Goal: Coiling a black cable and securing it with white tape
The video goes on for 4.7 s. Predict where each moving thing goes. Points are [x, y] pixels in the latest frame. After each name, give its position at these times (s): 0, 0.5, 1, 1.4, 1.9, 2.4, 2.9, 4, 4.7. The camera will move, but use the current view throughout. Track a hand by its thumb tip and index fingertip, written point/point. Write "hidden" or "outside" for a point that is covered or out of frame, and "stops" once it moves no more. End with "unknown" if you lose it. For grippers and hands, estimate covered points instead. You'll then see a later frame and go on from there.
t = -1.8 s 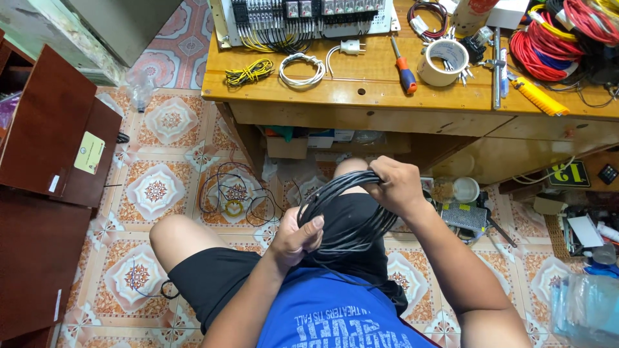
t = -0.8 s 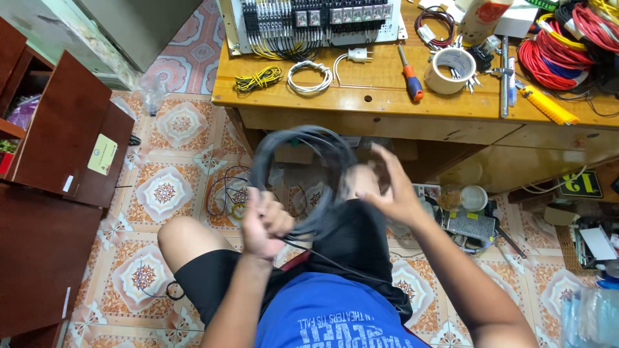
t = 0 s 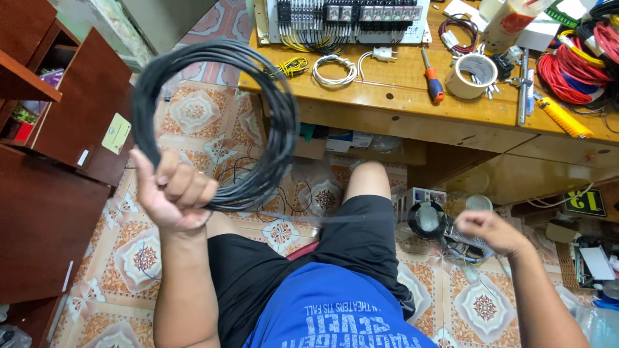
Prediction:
coiled black cable: [217, 126] [347, 183] [390, 217] [373, 220] [380, 228] [371, 210] [353, 218] [349, 182] [335, 172]
left hand: [137, 152]/[165, 183] [283, 178]/[284, 195] [334, 207]/[324, 212] [352, 197]/[352, 170] [366, 204]/[356, 191] [357, 175]/[359, 165] [348, 181]/[354, 183] [338, 189]/[347, 171] [315, 170]/[311, 200]
right hand: [457, 226]/[460, 234] [490, 153]/[484, 157] [396, 156]/[372, 167] [364, 168]/[354, 160] [369, 198]/[360, 181] [378, 206]/[369, 170] [366, 205]/[353, 188] [382, 182]/[361, 193] [308, 226]/[313, 208]

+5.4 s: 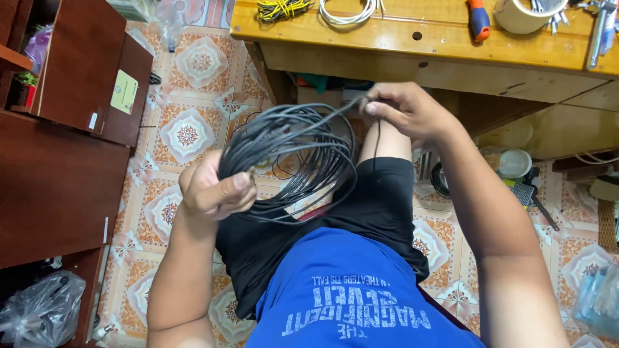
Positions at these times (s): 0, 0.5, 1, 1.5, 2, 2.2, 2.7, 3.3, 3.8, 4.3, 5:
coiled black cable: [288, 162] [287, 144] [328, 147] [340, 154] [336, 152] [334, 154] [336, 152] [330, 143] [308, 148] [363, 185] [359, 198]
left hand: [253, 173]/[236, 194] [244, 139]/[235, 161] [301, 134]/[295, 156] [317, 141]/[319, 158] [319, 148]/[327, 162] [309, 140]/[320, 151] [317, 140]/[327, 150] [342, 157]/[358, 180] [332, 157]/[329, 183] [363, 197]/[345, 218] [352, 186]/[362, 175]
right hand: [363, 105]/[360, 104] [421, 144]/[418, 128] [359, 220]/[357, 210] [341, 205]/[344, 199] [336, 198]/[346, 189] [336, 185]/[340, 177] [340, 176]/[343, 176] [353, 171]/[337, 172] [353, 182]/[354, 158] [354, 223]/[364, 194] [358, 190]/[361, 173]

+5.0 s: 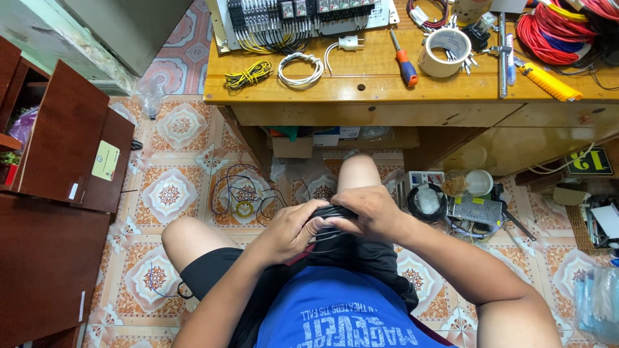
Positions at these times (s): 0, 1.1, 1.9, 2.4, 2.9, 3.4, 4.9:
coiled black cable: [331, 230] [346, 208] [287, 191] [269, 183] [292, 175] [264, 179] [260, 182]
roll of white tape: [444, 52] [444, 52] [378, 99] [266, 190] [266, 208] stops
left hand: [322, 219]/[331, 208] [322, 193]/[322, 204] [249, 191]/[262, 199] [234, 190]/[251, 198] [259, 182]/[274, 187] [260, 183]/[271, 194] [252, 188]/[260, 199]
right hand: [329, 223]/[331, 207] [373, 159]/[363, 134] [383, 117]/[407, 75] [277, 211]/[281, 172] [269, 232]/[262, 195] [264, 229]/[262, 202] [263, 228]/[269, 214]

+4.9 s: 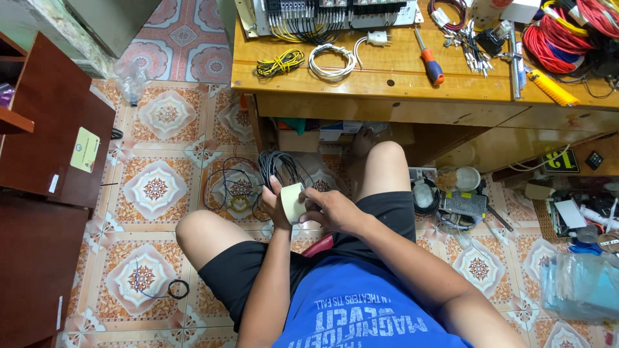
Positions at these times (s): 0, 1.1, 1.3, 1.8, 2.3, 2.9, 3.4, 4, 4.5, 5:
coiled black cable: [279, 172] [278, 175] [278, 175] [288, 177] [329, 208] [318, 174] [320, 151] [313, 147] [316, 150] [327, 146]
roll of white tape: [294, 203] [294, 200] [293, 200] [296, 203] [354, 178] [428, 116] [409, 119] [394, 123] [398, 133] [410, 139]
strip of white tape: hidden hidden hidden hidden hidden hidden hidden hidden [410, 108] [426, 97]
left hand: [272, 178]/[277, 190] [271, 177]/[267, 187] [271, 178]/[273, 189] [282, 178]/[283, 189] [295, 192]/[307, 196] [337, 182]/[353, 184] [389, 140]/[385, 129] [384, 134]/[373, 140] [385, 131]/[377, 139] [399, 150]/[389, 153]
right hand: [300, 219]/[305, 204] [307, 208]/[312, 207] [305, 216]/[309, 213] [303, 216]/[309, 212] [366, 150]/[377, 159] [443, 102]/[455, 106] [423, 106]/[427, 97] [419, 93]/[427, 88] [440, 79]/[452, 71] [458, 54]/[477, 33]

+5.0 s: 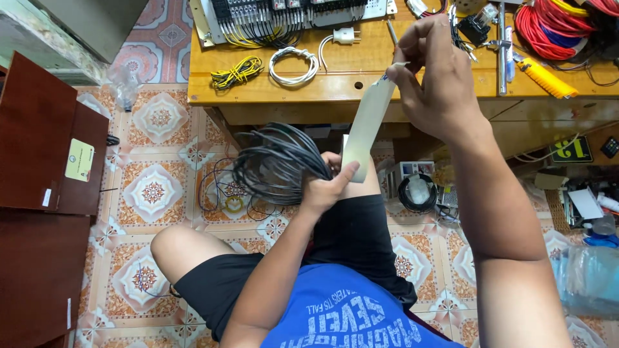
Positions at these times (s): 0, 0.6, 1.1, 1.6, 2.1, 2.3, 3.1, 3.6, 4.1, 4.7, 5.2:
coiled black cable: [280, 162] [287, 163] [307, 163] [309, 157] [315, 145] [317, 146] [311, 153] [294, 150] [278, 172] [300, 175] [313, 182]
roll of white tape: [354, 159] [330, 205] [331, 216] [335, 215] [342, 213] [342, 214] [347, 212] [330, 204] [338, 219] [404, 120] [436, 59]
strip of white tape: [372, 111] [369, 152] [367, 189] [364, 193] [368, 195] [368, 197] [371, 177] [401, 198] [361, 164] [440, 60] hidden
left hand: [355, 164]/[348, 166] [339, 180]/[336, 175] [349, 195]/[343, 194] [350, 196]/[343, 191] [354, 184]/[351, 186] [356, 186]/[353, 188] [352, 179]/[353, 177] [330, 171]/[332, 168] [328, 185]/[332, 180] [332, 196]/[338, 201] [318, 190]/[324, 204]
right hand: [395, 67]/[408, 46] [406, 120]/[413, 99] [399, 166]/[402, 153] [355, 208]/[350, 185] [361, 191]/[361, 186] [360, 191]/[361, 189] [359, 194]/[376, 193] [410, 209]/[405, 204] [355, 213]/[385, 158] [440, 97]/[469, 52] [451, 45]/[460, 38]

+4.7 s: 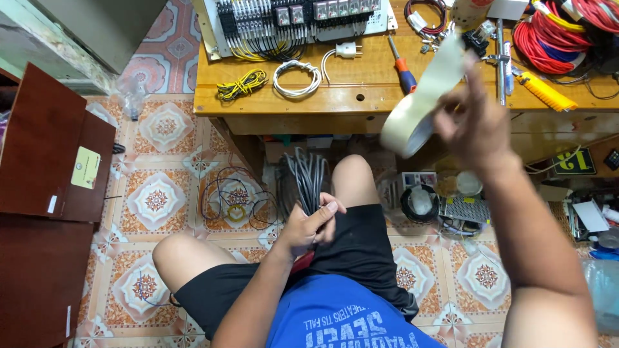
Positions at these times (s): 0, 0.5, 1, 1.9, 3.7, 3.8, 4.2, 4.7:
coiled black cable: [304, 184] [316, 190] [316, 173] [331, 183] [310, 132] [313, 134] [344, 161] [346, 164]
roll of white tape: [406, 130] [438, 71] stops
strip of white tape: [441, 72] hidden hidden [317, 101] hidden hidden [414, 43] [421, 71]
left hand: [335, 205]/[342, 210] [321, 198]/[327, 212] [323, 205]/[325, 217] [316, 177]/[328, 184] [230, 122]/[256, 122] [236, 125]/[260, 125] [294, 161]/[307, 158] [290, 160]/[310, 174]
right hand: [442, 108]/[470, 65] [452, 57]/[461, 51] unknown

